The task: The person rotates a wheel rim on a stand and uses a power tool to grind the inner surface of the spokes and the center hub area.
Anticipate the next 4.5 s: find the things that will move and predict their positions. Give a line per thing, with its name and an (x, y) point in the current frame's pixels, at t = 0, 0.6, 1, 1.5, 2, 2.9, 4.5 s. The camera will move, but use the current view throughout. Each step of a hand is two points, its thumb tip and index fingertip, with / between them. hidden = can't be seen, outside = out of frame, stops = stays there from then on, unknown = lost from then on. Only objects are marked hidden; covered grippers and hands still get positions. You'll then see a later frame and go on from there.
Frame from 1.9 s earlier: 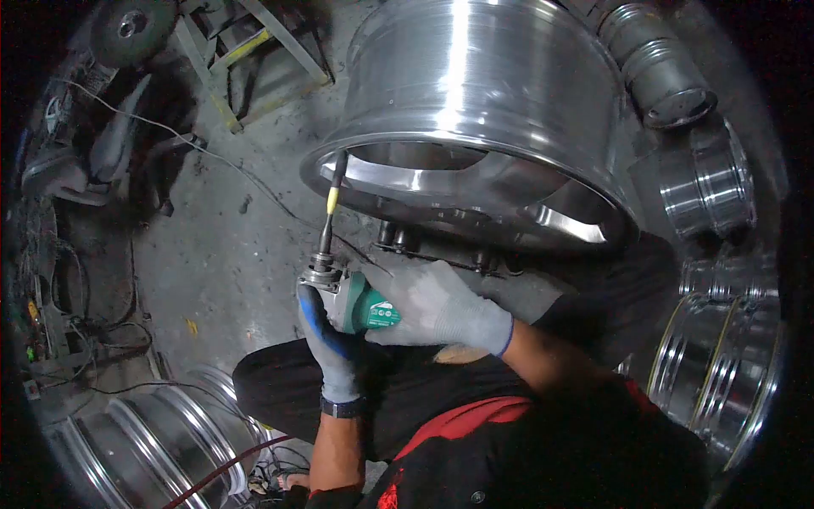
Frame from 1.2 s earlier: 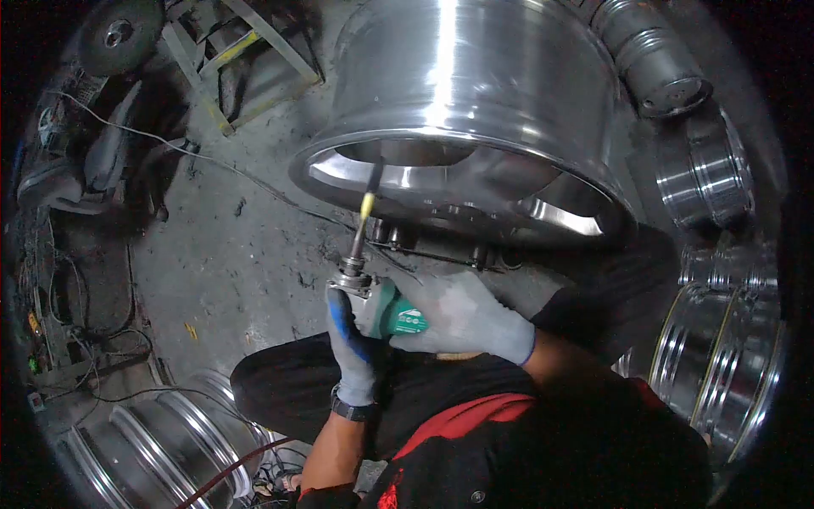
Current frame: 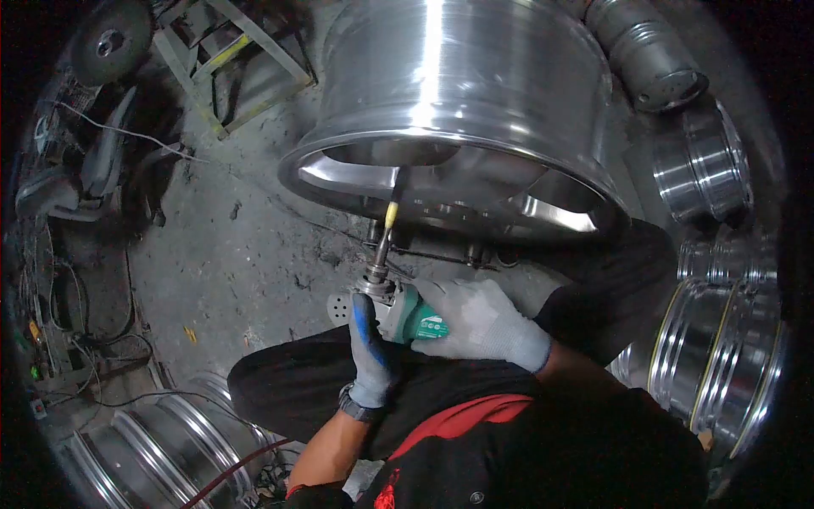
green angle grinder with long sanding bit: (399, 312) (391, 309) (343, 302) (391, 313) (337, 304) (380, 315) (374, 312)
left hand: (378, 300)/(381, 284) (350, 298)/(378, 281) (298, 293)/(324, 270) (341, 294)/(373, 281) (291, 295)/(315, 272) (349, 296)/(357, 284) (364, 304)/(347, 284)
right hand: (420, 340)/(421, 279) (414, 338)/(411, 272) (375, 326)/(360, 263) (412, 341)/(415, 282) (371, 332)/(356, 267) (404, 340)/(401, 282) (397, 338)/(391, 277)

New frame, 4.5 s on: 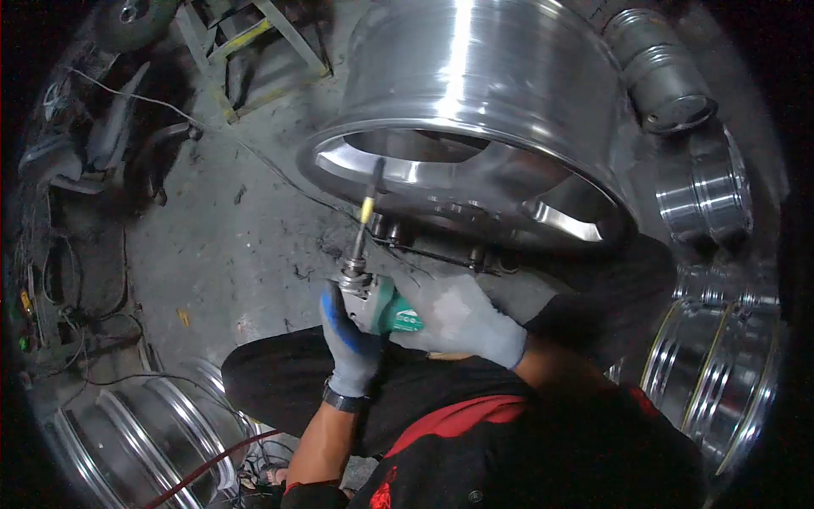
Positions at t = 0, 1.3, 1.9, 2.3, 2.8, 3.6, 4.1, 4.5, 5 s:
green angle grinder with long sanding bit: (379, 305) (367, 298) (424, 333) (425, 355) (425, 353) (423, 352) (424, 349) (425, 346) (432, 337)
left hand: (369, 297)/(353, 276) (322, 290)/(350, 268) (301, 249)/(322, 243) (308, 163)/(296, 148) (308, 151)/(294, 142) (301, 154)/(298, 142) (312, 147)/(312, 140) (335, 142)/(325, 127) (314, 236)/(299, 203)
right hand: (400, 333)/(398, 272) (399, 322)/(384, 254) (444, 356)/(438, 298) (455, 360)/(433, 322) (456, 356)/(432, 323) (450, 359)/(429, 322) (453, 354)/(429, 316) (453, 356)/(430, 317) (444, 359)/(441, 310)

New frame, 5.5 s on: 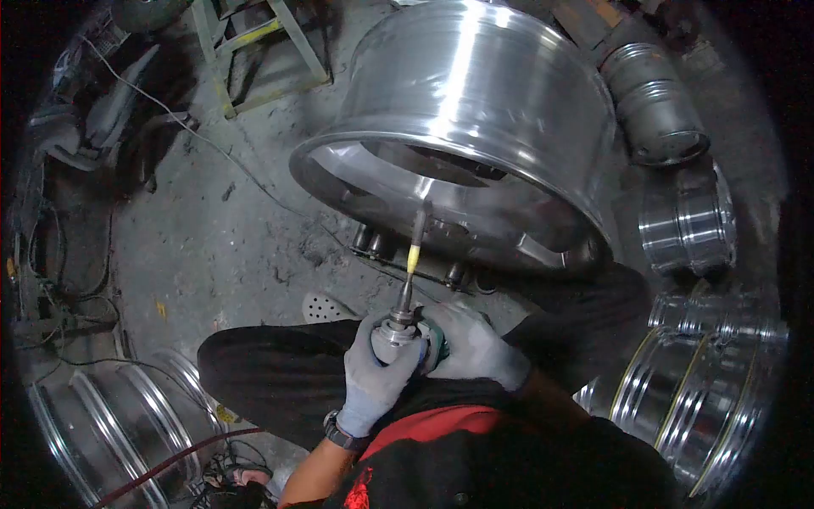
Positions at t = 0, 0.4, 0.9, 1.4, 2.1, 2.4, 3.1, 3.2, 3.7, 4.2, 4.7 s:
green angle grinder with long sanding bit: (411, 338) (432, 322) (410, 313) (412, 316) (407, 318) (418, 319) (431, 322) (430, 319) (427, 309) stops
left hand: (422, 344)/(395, 311) (437, 323)/(416, 294) (413, 309)/(396, 290) (402, 308)/(387, 295) (395, 306)/(393, 298) (405, 304)/(403, 297) (415, 311)/(415, 295) (413, 307)/(410, 289) (412, 296)/(409, 278) (405, 294)/(401, 275) (412, 295)/(401, 275)
right hand: (424, 368)/(424, 309) (431, 341)/(447, 293) (413, 337)/(422, 281) (409, 339)/(423, 284) (408, 343)/(421, 285) (417, 339)/(429, 287) (430, 332)/(441, 290) (432, 334)/(441, 288) (435, 323)/(443, 280) stops

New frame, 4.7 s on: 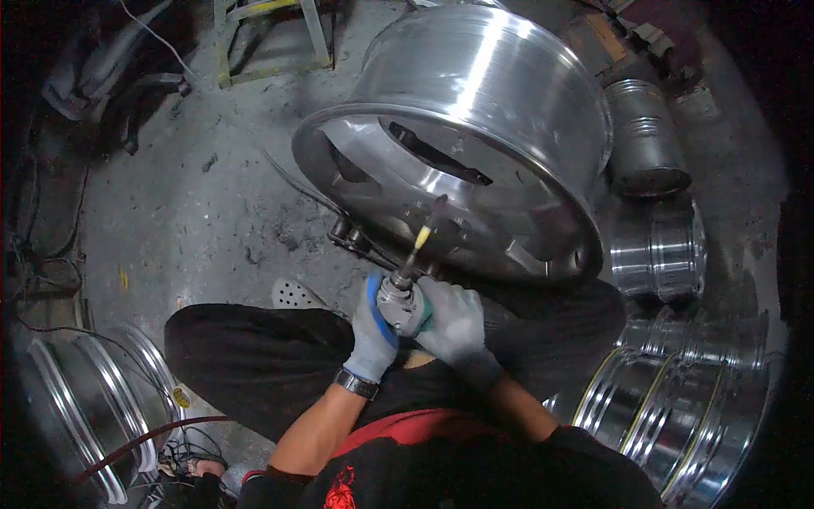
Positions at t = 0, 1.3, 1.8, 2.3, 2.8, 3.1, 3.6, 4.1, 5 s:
green angle grinder with long sanding bit: (404, 304) (410, 316) (413, 318) (400, 311) (397, 311) (408, 317) (402, 312) (395, 311) (408, 298)
left hand: (393, 291)/(383, 270) (387, 309)/(374, 277) (389, 308)/(383, 282) (386, 307)/(371, 283) (379, 305)/(366, 274) (385, 306)/(378, 281) (378, 300)/(381, 283) (377, 299)/(375, 277) (400, 285)/(390, 261)
right hand: (416, 321)/(422, 277) (402, 331)/(419, 281) (405, 334)/(422, 281) (401, 332)/(415, 281) (401, 329)/(412, 281) (403, 334)/(420, 281) (401, 334)/(412, 283) (399, 335)/(409, 279) (425, 320)/(431, 275)

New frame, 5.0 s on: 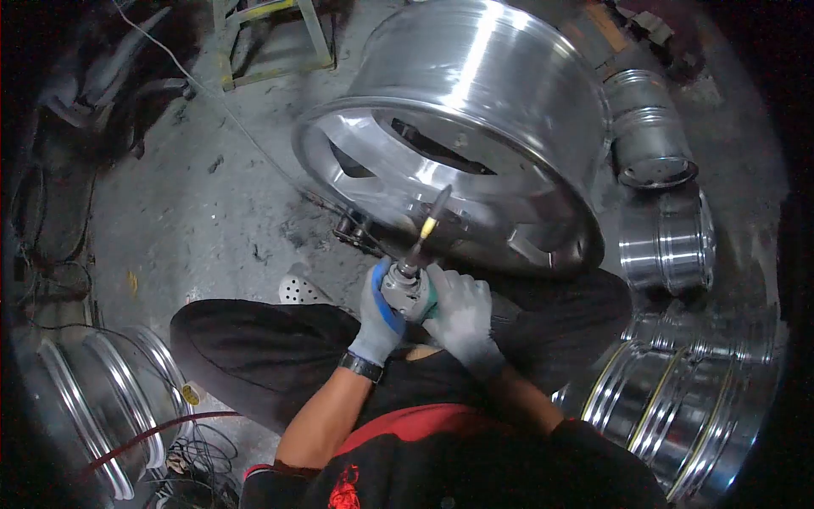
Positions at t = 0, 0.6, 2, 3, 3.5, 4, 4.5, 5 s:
green angle grinder with long sanding bit: (411, 291) (406, 285) (399, 283) (416, 280) (414, 275) (403, 290) stops
left hand: (402, 278)/(393, 254) (401, 273)/(393, 251) (390, 273)/(379, 249) (379, 250)/(402, 250) (377, 241)/(397, 248) (395, 277)/(381, 254) stops
right hand: (428, 313)/(433, 267) (429, 306)/(430, 268) (415, 299)/(419, 261) (416, 303)/(428, 254) (415, 292)/(421, 249) (421, 304)/(427, 268) stops

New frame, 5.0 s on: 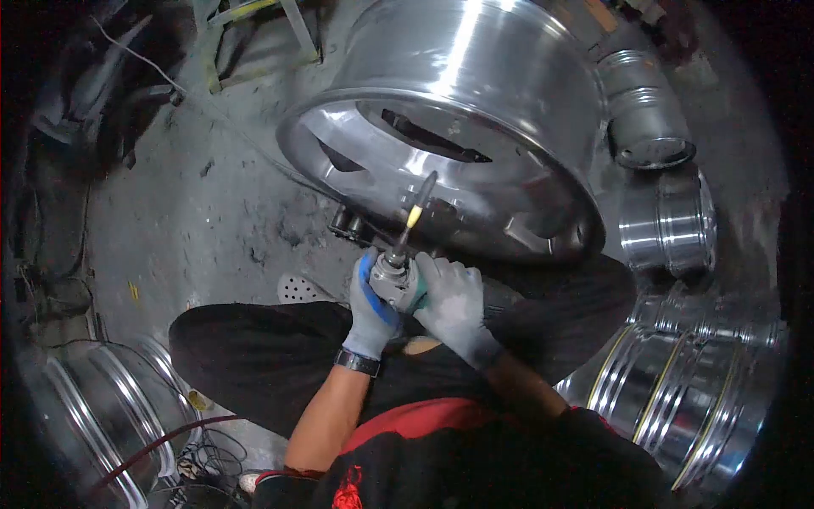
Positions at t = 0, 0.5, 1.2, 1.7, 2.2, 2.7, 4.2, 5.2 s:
green angle grinder with long sanding bit: (399, 281) (404, 276) (399, 261) (400, 264) (402, 264) (403, 265) (413, 266) (399, 264)
left hand: (391, 271)/(377, 248) (373, 245)/(390, 238) (371, 232)/(388, 229) (377, 241)/(387, 229) (371, 231)/(389, 230) (375, 233)/(394, 233) (381, 234)/(396, 238) (372, 231)/(386, 233)
right hand: (422, 301)/(420, 258) (423, 302)/(428, 254) (422, 292)/(421, 240) (421, 293)/(423, 242) (421, 291)/(422, 243) (421, 294)/(424, 246) (415, 293)/(420, 243) (415, 290)/(418, 242)

